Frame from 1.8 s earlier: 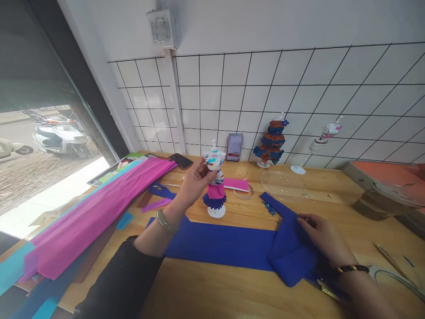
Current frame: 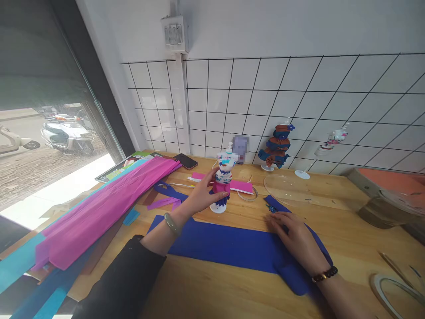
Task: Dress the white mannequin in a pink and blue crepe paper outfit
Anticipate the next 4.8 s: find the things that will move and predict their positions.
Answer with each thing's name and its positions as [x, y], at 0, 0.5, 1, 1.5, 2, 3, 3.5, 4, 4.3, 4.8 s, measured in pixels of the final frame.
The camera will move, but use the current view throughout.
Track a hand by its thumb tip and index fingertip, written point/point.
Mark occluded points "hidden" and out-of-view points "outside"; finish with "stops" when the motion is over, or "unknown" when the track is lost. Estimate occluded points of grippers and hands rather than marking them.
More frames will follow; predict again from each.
pink crepe paper strip with white tape edge: [234, 184] [234, 184] [234, 184] [234, 184] [234, 184] [236, 182] [249, 188] [288, 208] [247, 210] [249, 218]
left hand: [229, 195]/[222, 167] [193, 169]/[194, 167] [195, 182]/[196, 174] [195, 181]/[197, 172] [195, 179]/[198, 171] [195, 178]/[196, 169] [191, 167]/[189, 157] [277, 263]/[276, 204] [256, 217]/[260, 229] [262, 228]/[270, 238]
right hand: [272, 223]/[269, 218] [271, 224]/[268, 221] [271, 225]/[266, 222] [266, 228]/[261, 224] [264, 210]/[260, 205] [263, 187]/[260, 186] unknown

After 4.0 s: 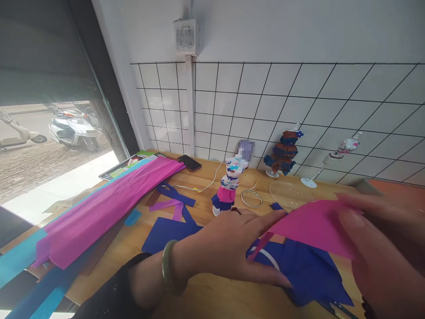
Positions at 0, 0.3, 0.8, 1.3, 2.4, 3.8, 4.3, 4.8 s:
pink crepe paper strip with white tape edge: [309, 225] [258, 221] [262, 231] [294, 217] [249, 192] [250, 189] [251, 190] [251, 195]
left hand: [289, 280]/[286, 216] [266, 228]/[269, 241] [272, 240]/[280, 251] [285, 290]/[287, 250] [223, 180]/[221, 181] [225, 180]/[222, 181] [225, 180]/[221, 181] [224, 182]/[220, 184]
right hand: [351, 217]/[349, 199] [357, 201]/[335, 173] [277, 206]/[270, 190] [297, 201]/[285, 195] [279, 191]/[274, 187] [281, 190]/[275, 186] [281, 190]/[275, 186] [276, 194]/[272, 185]

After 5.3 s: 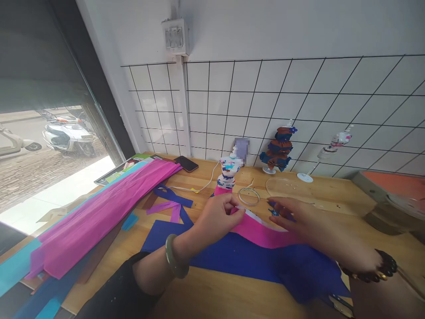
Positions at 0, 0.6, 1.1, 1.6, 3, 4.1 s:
pink crepe paper strip with white tape edge: [264, 233] [260, 235] [261, 234] [261, 234] [265, 224] [249, 202]
left hand: [246, 211]/[240, 214] [247, 214]/[246, 218] [248, 211]/[247, 214] [249, 208]/[247, 215] [244, 199]/[239, 202] [227, 184]/[224, 188]
right hand: [271, 216]/[266, 202] [251, 214]/[243, 204] [252, 214]/[245, 217] [252, 212]/[247, 218] [259, 208]/[253, 204] [264, 198]/[262, 193]

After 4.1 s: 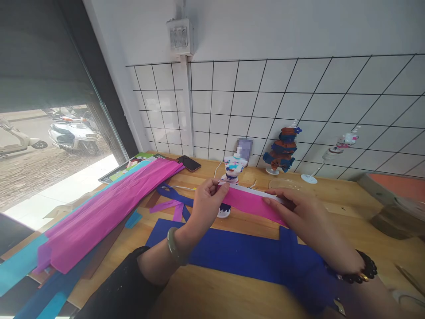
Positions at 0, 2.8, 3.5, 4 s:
pink crepe paper strip with white tape edge: [252, 202] [266, 216] [248, 198] [248, 188]
right hand: [268, 198]/[266, 194] [291, 183]/[290, 188] [284, 188]/[283, 181] [278, 188]/[280, 191]

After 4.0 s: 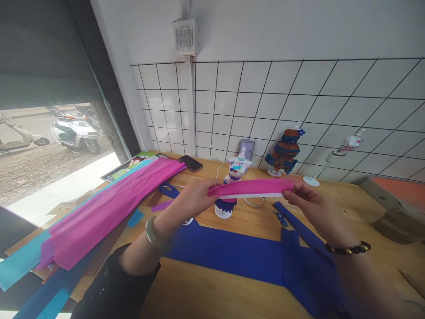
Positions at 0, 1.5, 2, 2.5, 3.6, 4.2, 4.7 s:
white mannequin with pink and blue skirt: [233, 176] [233, 176] hidden hidden [226, 166] stops
pink crepe paper strip with white tape edge: [251, 189] [241, 251] [232, 253] [229, 253] [235, 245] [237, 247] [238, 240]
left hand: [217, 195]/[228, 189] [219, 213]/[213, 204] unknown
right hand: [282, 190]/[283, 193] [288, 246]/[281, 244] [275, 255]/[270, 253] [272, 259]/[265, 255] [280, 251]/[274, 251] [285, 253]/[281, 252] [288, 245]/[284, 243]

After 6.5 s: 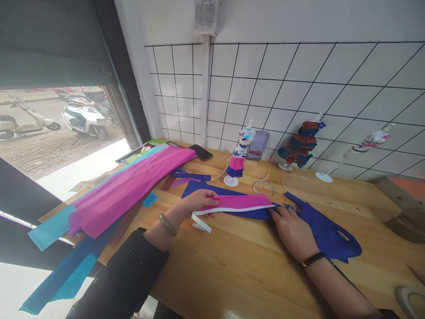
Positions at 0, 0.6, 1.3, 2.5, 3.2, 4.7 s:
pink crepe paper strip with white tape edge: [236, 203] [241, 216] [239, 227] [250, 234] [247, 230] [239, 229]
left hand: [223, 203]/[219, 204] [225, 210]/[223, 210] [213, 230]/[225, 212] [233, 233]/[233, 228] [223, 225]/[223, 220] [216, 211]/[214, 212]
right hand: [281, 218]/[269, 214] [266, 227]/[268, 211] [290, 254]/[276, 244] [267, 250]/[260, 238] [274, 246]/[267, 234] [220, 192]/[217, 189]

